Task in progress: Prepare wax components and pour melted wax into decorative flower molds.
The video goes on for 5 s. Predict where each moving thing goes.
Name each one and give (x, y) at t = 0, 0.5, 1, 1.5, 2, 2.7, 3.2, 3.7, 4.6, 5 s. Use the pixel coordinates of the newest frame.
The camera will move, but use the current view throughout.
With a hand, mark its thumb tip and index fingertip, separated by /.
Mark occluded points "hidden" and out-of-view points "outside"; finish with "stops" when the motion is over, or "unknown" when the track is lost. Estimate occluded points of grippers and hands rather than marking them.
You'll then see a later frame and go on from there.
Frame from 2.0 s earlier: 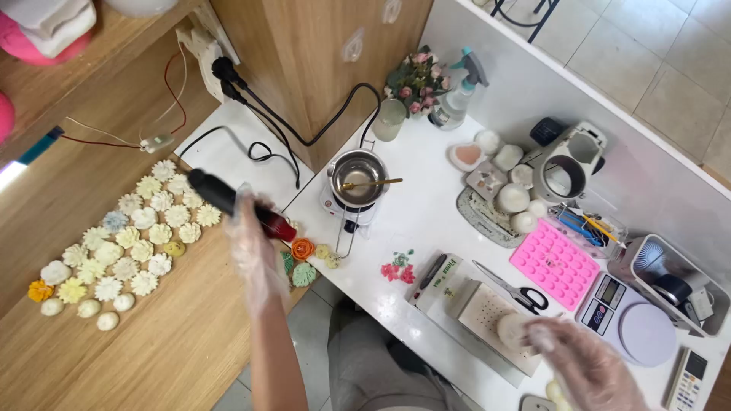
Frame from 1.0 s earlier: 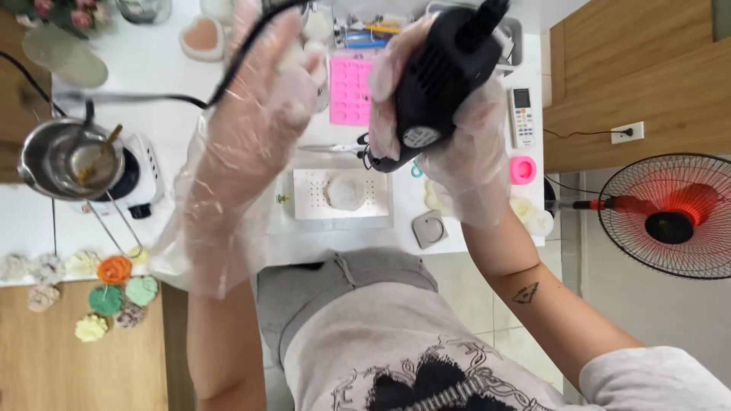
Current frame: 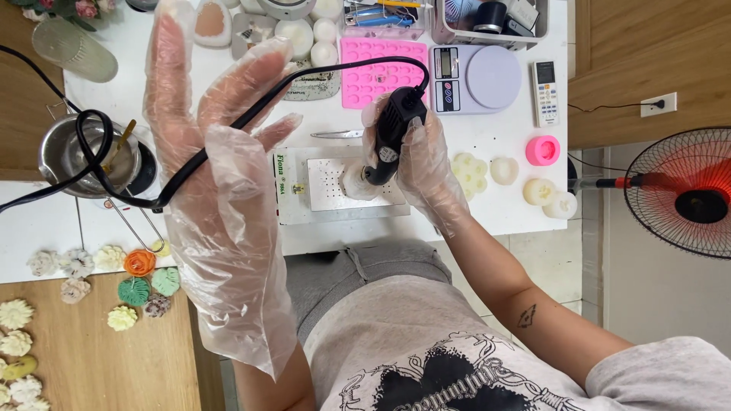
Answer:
black heat gun with red nozzle: (392, 135) (389, 129) (387, 130) (382, 131) (375, 137) (373, 137) (398, 143) (401, 149) (389, 153) (397, 143)
left hand: (230, 106)/(149, 41) (246, 94)/(169, 42) (246, 142)/(181, 62) (240, 158)/(185, 67) (232, 193)/(175, 84) (220, 141)/(178, 59) (258, 179)/(226, 82) (285, 175)/(241, 92) (272, 176)/(241, 95) (294, 153)/(257, 89)
right hand: (421, 126)/(375, 113) (414, 127)/(373, 109) (412, 124)/(371, 107) (402, 131)/(364, 111) (390, 138)/(357, 120) (389, 140)/(352, 124) (422, 140)/(387, 122) (433, 153)/(398, 120) (422, 144)/(393, 122) (429, 136)/(401, 112)

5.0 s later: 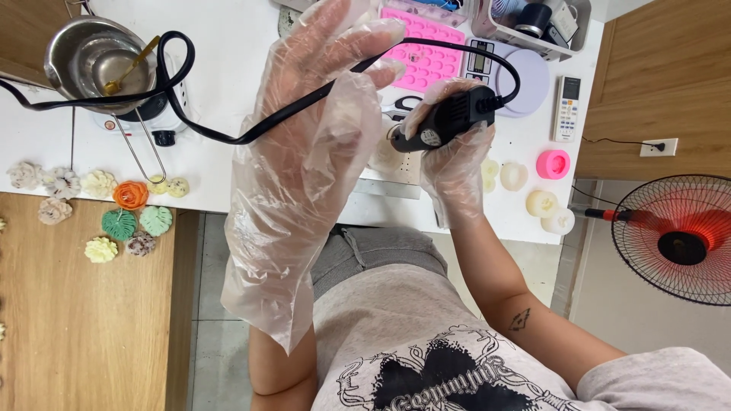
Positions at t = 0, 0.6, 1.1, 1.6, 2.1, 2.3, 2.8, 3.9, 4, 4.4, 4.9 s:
black heat gun with red nozzle: (443, 120) (446, 120) (443, 125) (446, 124) (443, 117) (439, 121) (440, 119) (452, 123) (465, 113) (455, 114) (442, 176)
left hand: (377, 92)/(344, 13) (384, 100)/(358, 10) (391, 99)/(359, 24) (393, 97)/(364, 14) (399, 100)/(365, 18) (396, 98)/(362, 20) unknown
right hand: (484, 117)/(451, 90) (488, 111)/(461, 97) (483, 133)/(453, 97) (494, 112)/(445, 95) (483, 123)/(450, 85) (493, 122)/(443, 93) (481, 120)/(443, 85) (500, 120)/(454, 94) (509, 102)/(466, 89) (507, 104)/(453, 90) (408, 180)/(420, 153)

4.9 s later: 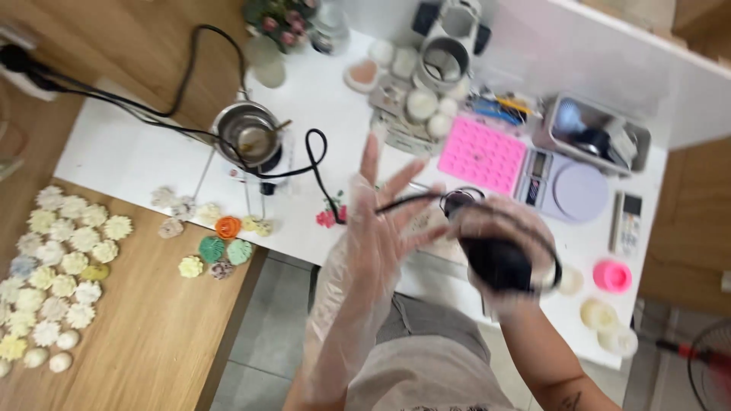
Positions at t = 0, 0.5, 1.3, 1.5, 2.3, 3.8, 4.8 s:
black heat gun with red nozzle: (489, 251) (330, 261) (113, 142) (114, 134) (111, 163) stops
steel melting pot with wire handle: (247, 135) (247, 135) (247, 135) (247, 135) (247, 135) (340, 172) (403, 223)
small gold spoon: (265, 135) (265, 135) (265, 135) (265, 135) (265, 135) (393, 141) (467, 200)
left hand: (355, 196)/(368, 137) (308, 285)/(346, 269) (106, 122)/(115, 126) (101, 115)/(108, 113) (85, 108)/(80, 143) (330, 227)/(313, 269) (418, 295)/(402, 319)
right hand: (460, 249)/(473, 230) (323, 328)/(300, 357) (280, 290)/(263, 211) (299, 268)/(290, 199) (262, 119)/(291, 114) (428, 116)/(411, 124) (522, 193)/(501, 193)

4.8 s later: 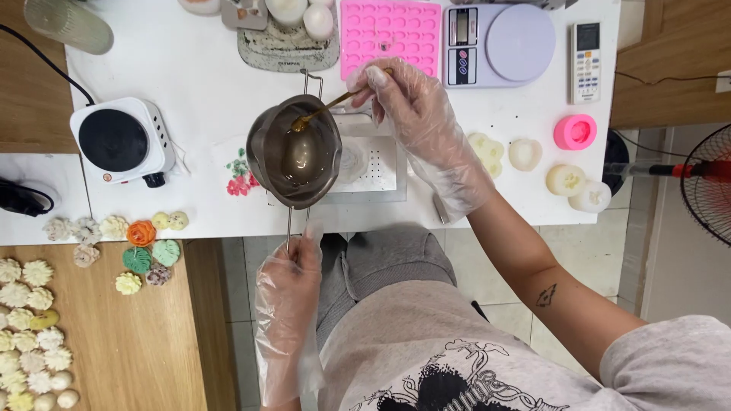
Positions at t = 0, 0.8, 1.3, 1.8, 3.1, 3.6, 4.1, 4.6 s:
small gold spoon: (337, 102) (346, 104) (348, 105) (349, 106) (351, 105) (353, 105) (359, 105) (363, 107)
right hand: (375, 74)/(356, 83) (385, 78)/(366, 86) (389, 81)/(369, 87) (391, 81)/(372, 90) (390, 82)/(370, 89) (393, 84)/(373, 90) (395, 85)/(374, 91) (397, 88)/(377, 94)

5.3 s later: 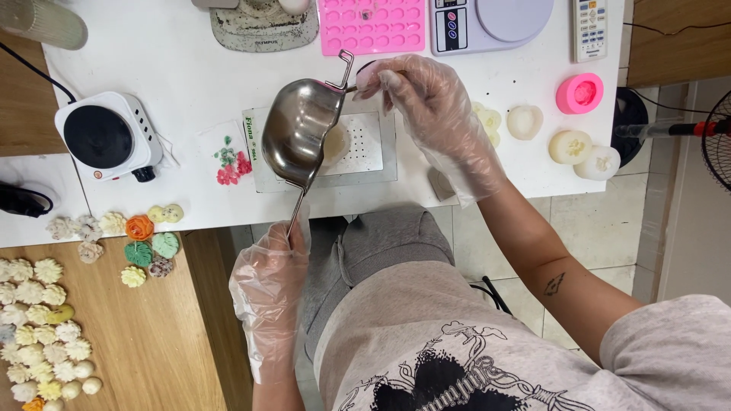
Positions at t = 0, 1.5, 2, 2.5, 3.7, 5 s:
steel melting pot with wire handle: (302, 132) (266, 127) (242, 133) (84, 125) (27, 114) (56, 129)
small gold spoon: (353, 88) (373, 115) (379, 113) (164, 125) (71, 132) (71, 132)
left hand: (288, 224)/(285, 233) (288, 212)/(290, 247) (253, 218)/(257, 254) (147, 182)/(163, 209) (91, 175)/(101, 188) (305, 177)/(289, 114)
right hand: (382, 80)/(366, 81) (407, 72)/(396, 94) (422, 78)/(400, 94) (135, 129)/(142, 129) (211, 220)/(220, 192) (316, 173)/(311, 115)

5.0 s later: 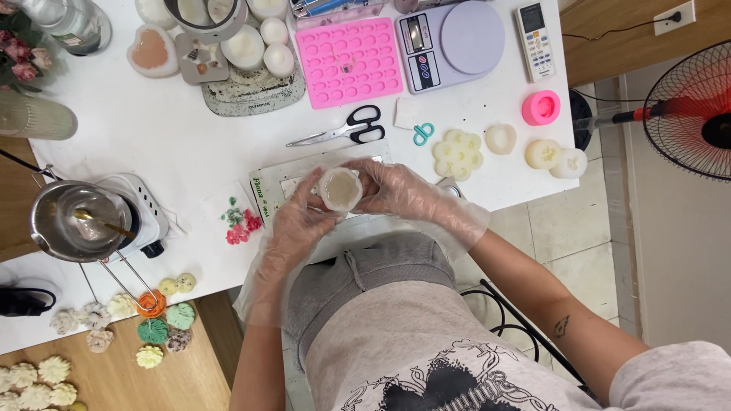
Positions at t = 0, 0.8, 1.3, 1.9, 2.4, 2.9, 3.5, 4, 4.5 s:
round translucent silicone mold: (340, 190) (337, 182) (271, 151) (235, 128) (235, 127) (236, 121) (231, 116) stops
left hand: (344, 219)/(320, 166) (329, 212)/(315, 166) (248, 181)/(228, 133) (217, 142)/(193, 112) (220, 137)/(199, 111) (221, 131)/(201, 104) (214, 124)/(193, 99) stops
right hand: (355, 213)/(343, 164) (342, 208)/(331, 163) (267, 176)/(246, 125) (214, 129)/(192, 95) (207, 115)/(189, 87) (211, 108)/(187, 76) (197, 96)/(178, 67) (192, 93)/(177, 69) (191, 93)/(175, 68)

